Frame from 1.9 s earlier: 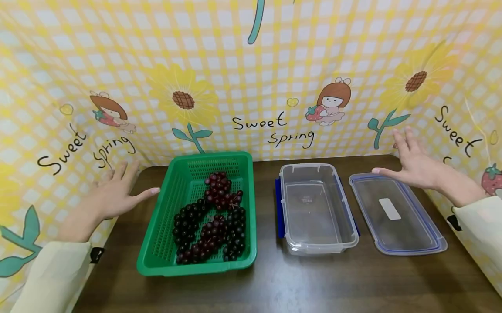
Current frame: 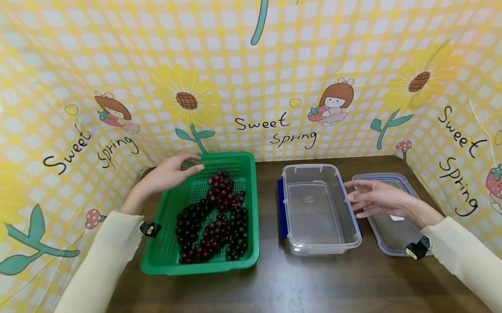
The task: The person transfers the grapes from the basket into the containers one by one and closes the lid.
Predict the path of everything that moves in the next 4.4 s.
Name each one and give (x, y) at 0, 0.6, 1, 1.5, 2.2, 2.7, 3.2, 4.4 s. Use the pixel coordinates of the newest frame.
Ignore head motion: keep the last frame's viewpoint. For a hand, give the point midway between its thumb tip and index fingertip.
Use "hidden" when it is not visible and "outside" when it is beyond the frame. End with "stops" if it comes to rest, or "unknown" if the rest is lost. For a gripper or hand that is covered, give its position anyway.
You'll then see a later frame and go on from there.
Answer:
left hand: (196, 162) (204, 164) (208, 165) (215, 169) (223, 182) (226, 187) stops

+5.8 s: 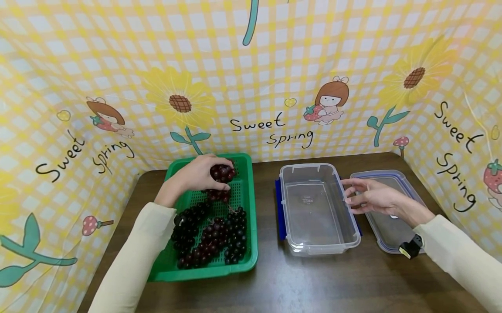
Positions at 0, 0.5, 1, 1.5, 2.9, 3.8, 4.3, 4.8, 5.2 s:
red grape bunch: (221, 180) (223, 167) (245, 163) (276, 170) (315, 178) (319, 184) (320, 187) (319, 190) (317, 192)
left hand: (224, 176) (227, 163) (249, 160) (280, 168) (316, 172) (321, 178) stops

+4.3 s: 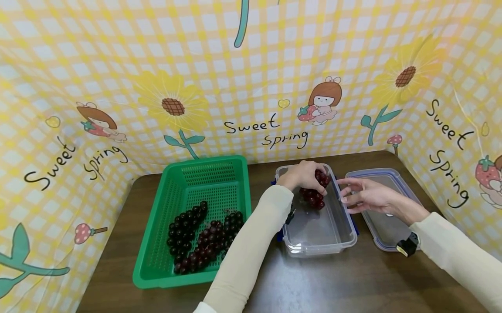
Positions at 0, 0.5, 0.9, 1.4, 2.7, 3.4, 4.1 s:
red grape bunch: (316, 187) (315, 191) (313, 192) (307, 195) (297, 195) stops
left hand: (317, 181) (315, 185) (315, 182) (310, 183) (300, 179) (270, 163) (220, 194)

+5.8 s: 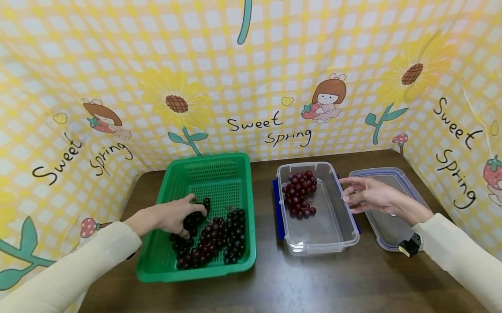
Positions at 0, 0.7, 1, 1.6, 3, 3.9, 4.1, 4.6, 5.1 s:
black grape bunch: (189, 224) (190, 225) (191, 225) (190, 223) (203, 197) (226, 184) (235, 182) (267, 181) (291, 189)
left hand: (193, 226) (189, 237) (187, 236) (184, 232) (203, 206) (228, 191) (238, 189) (268, 187) (291, 193)

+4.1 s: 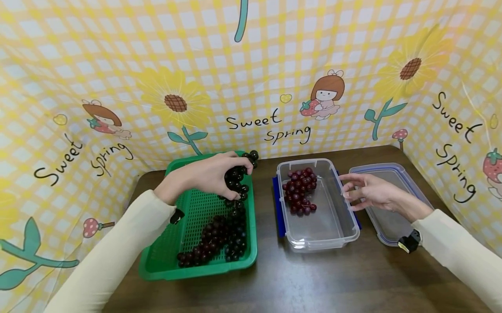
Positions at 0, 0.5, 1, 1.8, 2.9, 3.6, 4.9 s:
black grape bunch: (235, 180) (266, 178) (291, 186) (318, 197) (322, 200) (323, 203) (322, 197)
left hand: (238, 186) (267, 184) (291, 189) (318, 197) (324, 194) (325, 192) (311, 171)

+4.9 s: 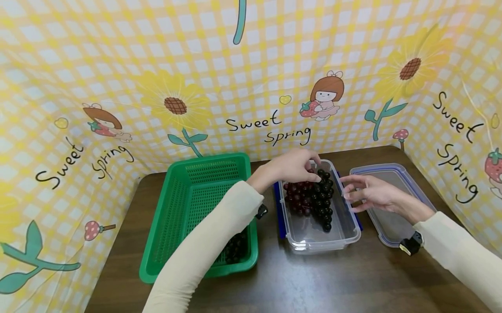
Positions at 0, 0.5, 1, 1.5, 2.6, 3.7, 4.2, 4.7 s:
left hand: (311, 172) (290, 174) (260, 196) (233, 218) (212, 249) (213, 250) (212, 248) (207, 241)

